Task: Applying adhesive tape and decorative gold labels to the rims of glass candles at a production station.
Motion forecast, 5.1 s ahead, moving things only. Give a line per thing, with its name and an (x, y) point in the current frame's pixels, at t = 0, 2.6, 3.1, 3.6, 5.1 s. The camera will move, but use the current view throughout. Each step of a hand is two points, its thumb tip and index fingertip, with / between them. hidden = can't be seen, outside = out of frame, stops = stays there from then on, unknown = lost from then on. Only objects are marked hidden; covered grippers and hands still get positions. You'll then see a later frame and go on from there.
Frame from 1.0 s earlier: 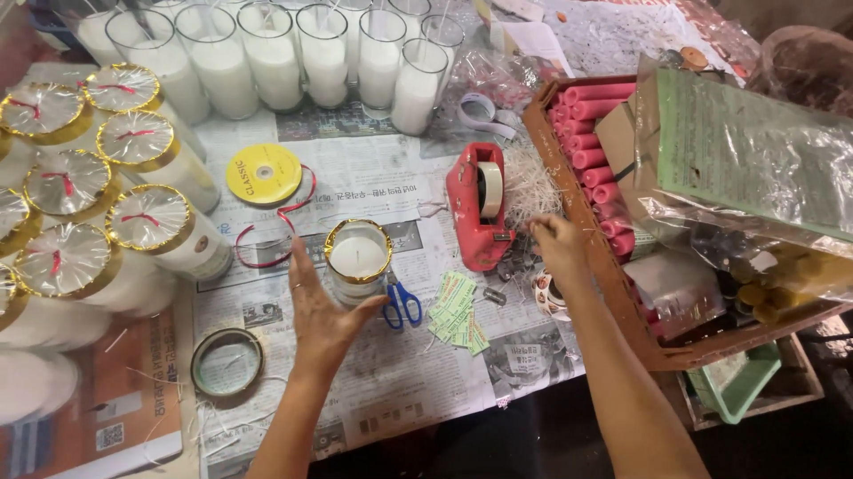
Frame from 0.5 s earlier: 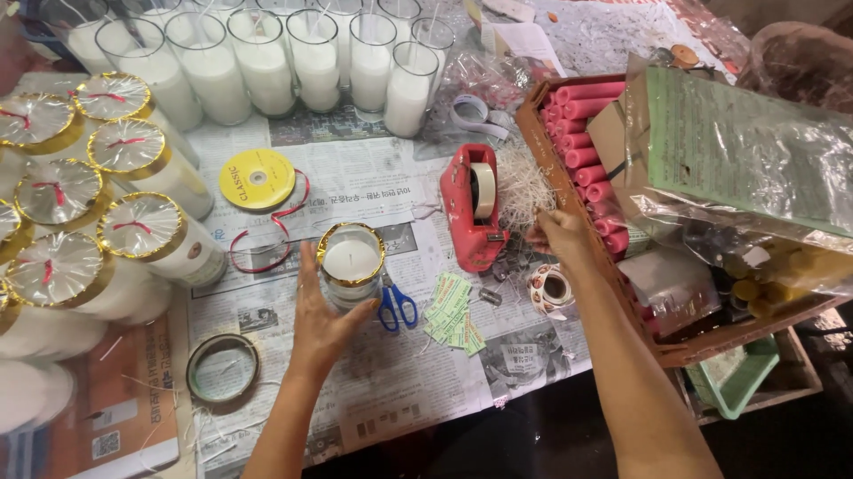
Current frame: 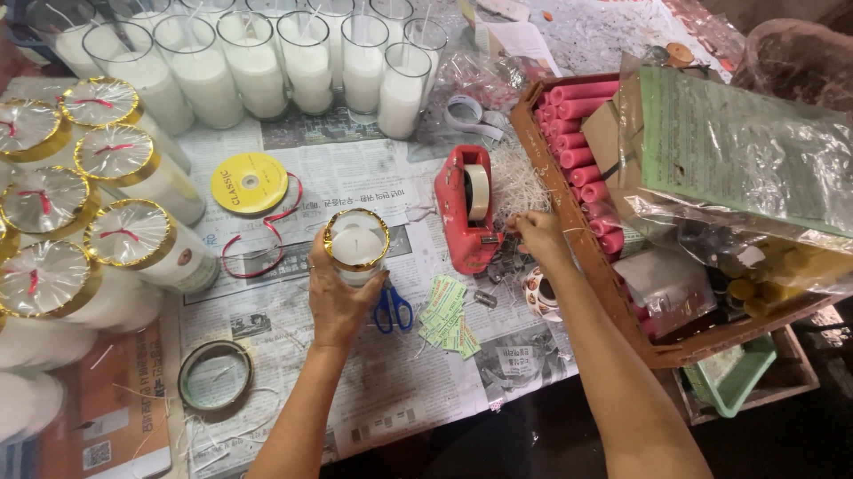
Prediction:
strip of clear adhesive tape: hidden (498, 244) (477, 273) (470, 271) (357, 303)
right hand: (516, 219)/(510, 220) (509, 251)/(504, 249) (482, 266)/(483, 268) (472, 272)/(469, 270) (381, 303)/(381, 300)

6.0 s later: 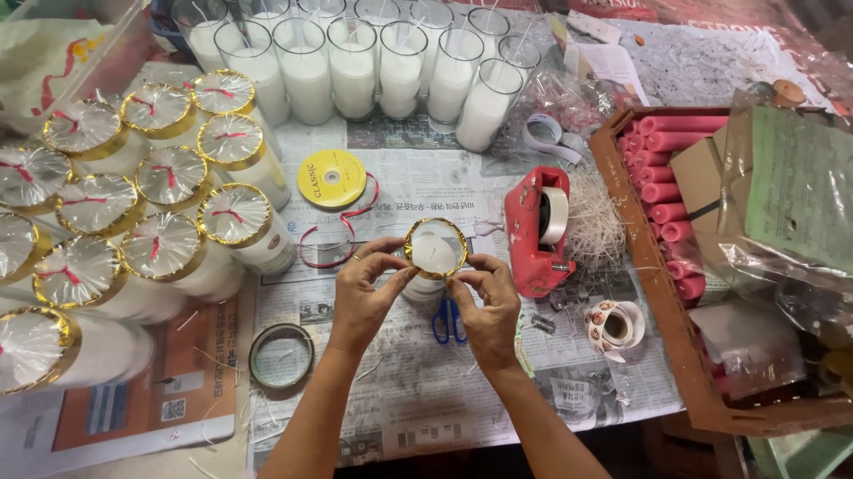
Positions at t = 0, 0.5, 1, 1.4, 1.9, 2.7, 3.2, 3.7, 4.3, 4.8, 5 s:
strip of clear adhesive tape: hidden hidden hidden (567, 237) (571, 242) (522, 297) (467, 299) (459, 302) (445, 283) (442, 276) (441, 273)
left hand: (415, 270)/(410, 267) (405, 268)/(401, 268) (425, 269)/(422, 277) (448, 290)/(402, 209) (464, 295)/(373, 232) (467, 280)/(395, 224) (457, 305)/(451, 299) (448, 304)/(447, 309) (424, 284)/(418, 286) (420, 273)/(417, 273) (423, 270)/(418, 269)
right hand: (452, 278)/(457, 277) (455, 293)/(455, 290) (442, 275)/(443, 278) (583, 237)/(577, 232) (578, 252)/(574, 249) (526, 298)/(523, 296) (477, 290)/(475, 307) (495, 329)/(471, 292) (467, 286)/(471, 287) (465, 279)/(467, 278) (464, 274)/(464, 273)

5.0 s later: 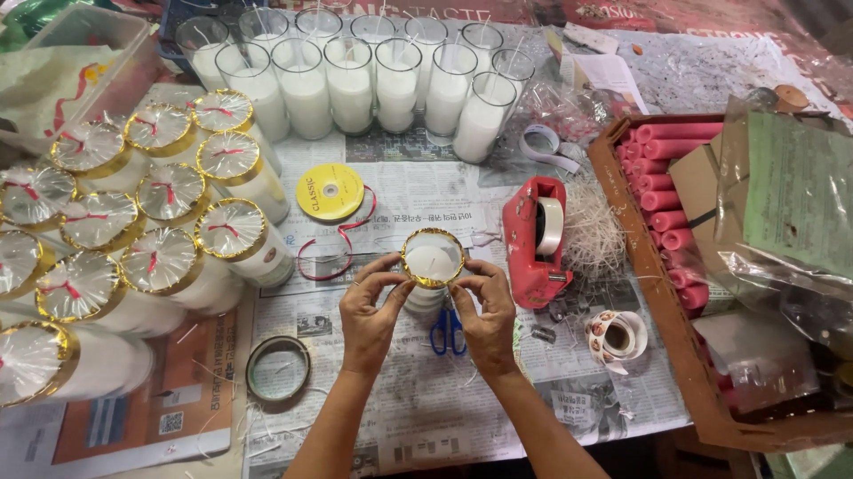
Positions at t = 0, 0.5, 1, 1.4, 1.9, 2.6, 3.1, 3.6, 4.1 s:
left hand: (413, 281)/(408, 280) (408, 273)/(401, 269) (425, 285)/(430, 275) (426, 284)/(418, 292) (424, 284)/(420, 286) (363, 254)/(389, 236) (376, 304)/(365, 272) (351, 332)/(352, 315) (381, 341)/(385, 324)
right hand: (455, 284)/(455, 283) (465, 280)/(467, 278) (439, 286)/(434, 277) (434, 289)/(442, 291) (436, 286)/(444, 288) (446, 310)/(457, 280) (429, 299)/(431, 274) (730, 357)/(726, 359) (763, 366)/(768, 347)

